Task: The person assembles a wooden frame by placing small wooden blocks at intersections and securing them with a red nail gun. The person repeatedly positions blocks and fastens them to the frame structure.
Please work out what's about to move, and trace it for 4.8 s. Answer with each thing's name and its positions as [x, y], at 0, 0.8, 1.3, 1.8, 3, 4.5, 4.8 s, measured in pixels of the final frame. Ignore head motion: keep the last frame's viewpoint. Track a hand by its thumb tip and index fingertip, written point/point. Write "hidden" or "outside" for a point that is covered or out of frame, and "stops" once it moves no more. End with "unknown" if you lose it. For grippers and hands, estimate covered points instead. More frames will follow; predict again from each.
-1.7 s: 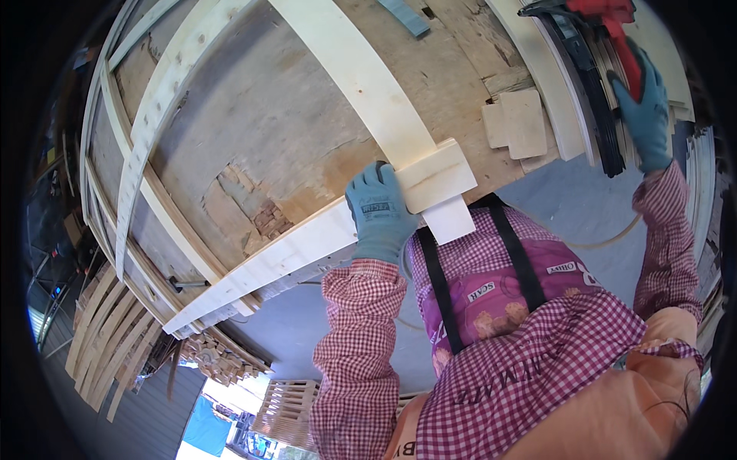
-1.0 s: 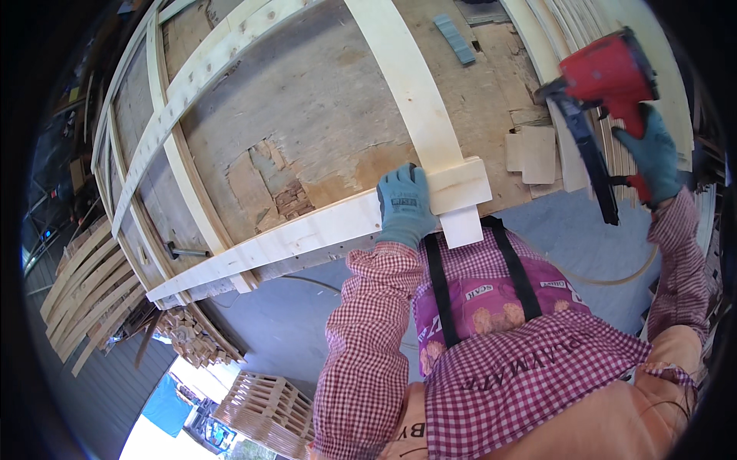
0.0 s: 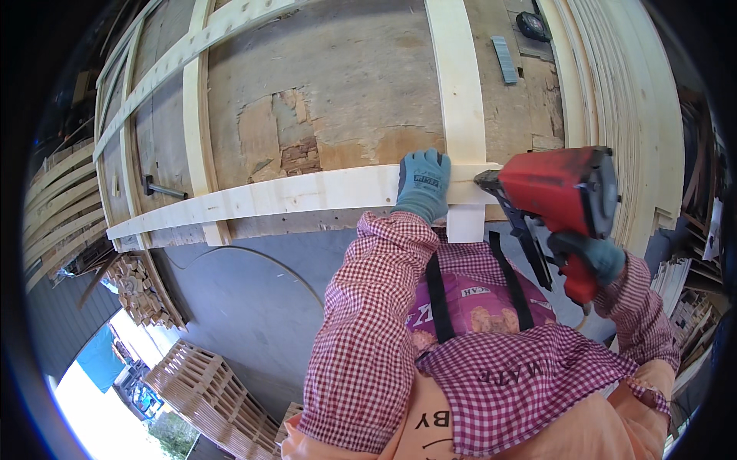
red nail gun: [558, 209] [544, 232] [599, 236] [653, 145] [651, 112] stops
stepped wooden spacer block: [546, 175] [546, 175] [546, 175] [546, 175] [556, 168] outside outside
long knotty wooden plank: [201, 40] [201, 40] [201, 40] [201, 40] [242, 11] outside outside
left hand: [439, 194]/[439, 167] [441, 195]/[440, 166] [447, 196]/[446, 167] [449, 214]/[445, 171] outside outside outside
right hand: [558, 245]/[557, 251] [538, 260]/[533, 242] [584, 264]/[586, 234] [646, 151]/[643, 155] [552, 189]/[582, 161] outside outside

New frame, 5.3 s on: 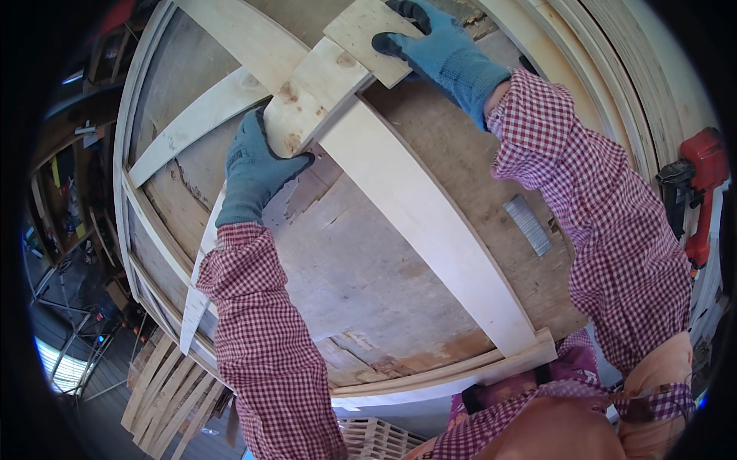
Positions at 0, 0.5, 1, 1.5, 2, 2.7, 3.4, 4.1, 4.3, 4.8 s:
left hand: [308, 156]/[272, 109] [307, 152]/[265, 101] [319, 148]/[276, 106] [317, 146]/[275, 102] [314, 146]/[275, 105] [315, 145]/[275, 105] [321, 147]/[277, 104] stops
right hand: [379, 40]/[393, 12] [379, 42]/[391, 19] [380, 41]/[387, 11] [378, 37]/[372, 12] [376, 38]/[378, 12] [381, 40]/[382, 11] [383, 43]/[395, 12] [379, 36]/[382, 11] stops

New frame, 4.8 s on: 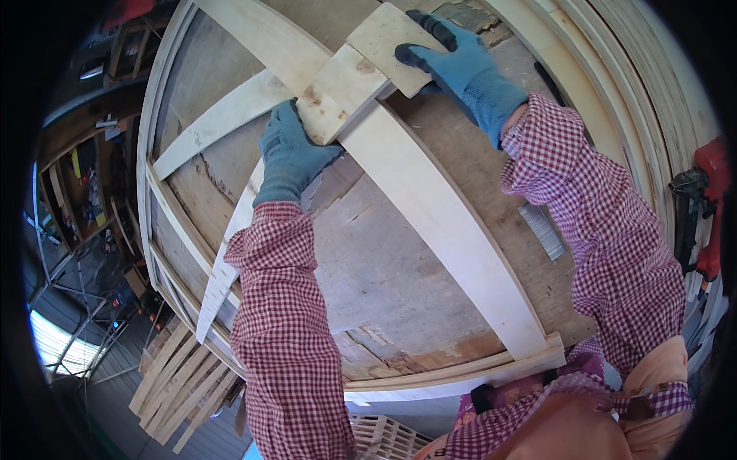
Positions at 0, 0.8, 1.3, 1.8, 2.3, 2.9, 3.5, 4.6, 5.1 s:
red nail gun: [705, 195] [707, 188] [710, 194] [704, 255] [422, 23] [354, 81] [560, 143] [641, 302] [643, 279]
stepped wooden spacer block: [394, 47] [424, 45] [424, 45] [424, 45] [424, 45] [424, 45] [424, 45] [431, 54] [485, 337]
long knotty wooden plank: [241, 216] [247, 237] [252, 229] [255, 227] [256, 229] [255, 226] [242, 232] stops
left hand: [344, 146]/[301, 105] [344, 144]/[304, 104] [348, 140]/[309, 99] [352, 135]/[315, 98] [348, 135]/[315, 101] [350, 131]/[316, 98] [351, 135]/[317, 99] [484, 69]/[432, 14] [495, 354]/[456, 317]

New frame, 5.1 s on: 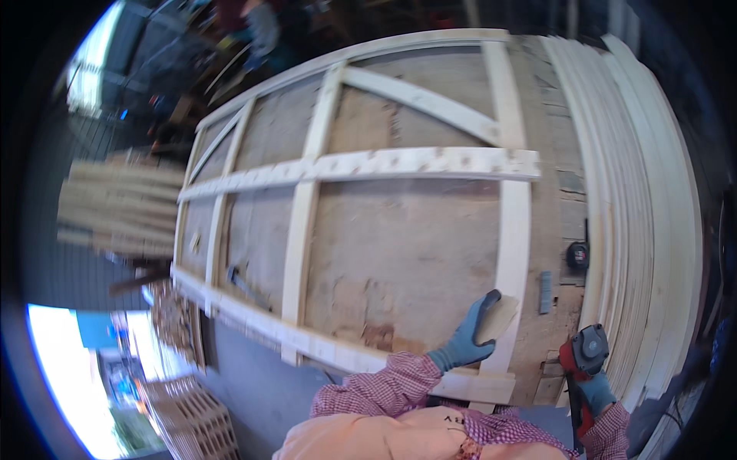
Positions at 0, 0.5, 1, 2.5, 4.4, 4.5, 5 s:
red nail gun: [584, 366] [579, 353] hidden [177, 325] [181, 244] stops
stepped wooden spacer block: [497, 319] [382, 408] [333, 439] [208, 385] [180, 282] stops
long pale wooden plank: [294, 338] [294, 338] [294, 338] [294, 338] [257, 299] stops
left hand: [491, 340]/[493, 294] [367, 419]/[373, 398] [322, 450]/[323, 435] [202, 395]/[203, 386] [182, 293]/[184, 291] [183, 293]/[184, 292] [188, 295]/[191, 292]
right hand: [571, 376]/[575, 362] [578, 369]/[579, 358] [397, 399]/[399, 390] [186, 332]/[192, 326] [191, 283]/[188, 268] stops

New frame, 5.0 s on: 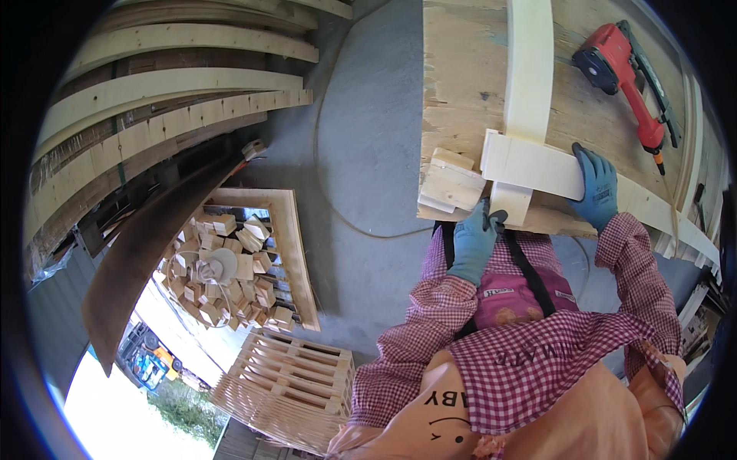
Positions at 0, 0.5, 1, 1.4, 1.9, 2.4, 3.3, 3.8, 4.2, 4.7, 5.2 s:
stepped wooden spacer block: [451, 183] [451, 183] [451, 183] [443, 177] [429, 162] [425, 168] [459, 140] [461, 134] stops
left hand: [495, 218]/[487, 204] [491, 221]/[487, 207] [461, 216]/[433, 187] [453, 194]/[406, 166] [418, 166]/[430, 147] [402, 192]/[410, 150] [456, 149]/[423, 98] [491, 163]/[441, 111] [488, 162]/[442, 115] [488, 159]/[440, 115] [485, 155]/[442, 114]
right hand: [573, 186]/[577, 146] [573, 190]/[575, 147] [569, 192]/[573, 147] [569, 192]/[572, 146] [569, 190]/[572, 146] [569, 190]/[573, 147] [563, 196]/[572, 152] [565, 196]/[571, 150] [566, 197]/[570, 151] [563, 196]/[568, 148] [555, 198]/[571, 144]

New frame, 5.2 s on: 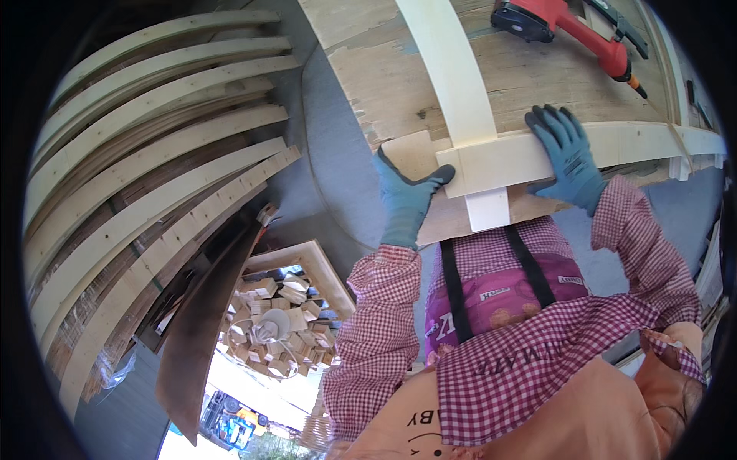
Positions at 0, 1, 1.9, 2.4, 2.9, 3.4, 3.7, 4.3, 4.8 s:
stepped wooden spacer block: [412, 158] [415, 154] [410, 154] [408, 157] [410, 157] [413, 156] [416, 156] [416, 157] [389, 137]
long pale wooden plank: [636, 140] [634, 142] [683, 147] [671, 144] [664, 142] [642, 139] stops
left hand: [447, 170]/[393, 147] [454, 167]/[398, 146] [446, 165]/[391, 141] [443, 167]/[390, 144] [446, 168]/[388, 146] [450, 168]/[394, 146] [455, 169]/[397, 146] [452, 169]/[399, 146] [389, 136]/[344, 122]
right hand: [536, 179]/[529, 118] [525, 165]/[508, 123] [517, 170]/[498, 130] [517, 168]/[499, 129] [519, 170]/[501, 126] [525, 166]/[508, 126] stops

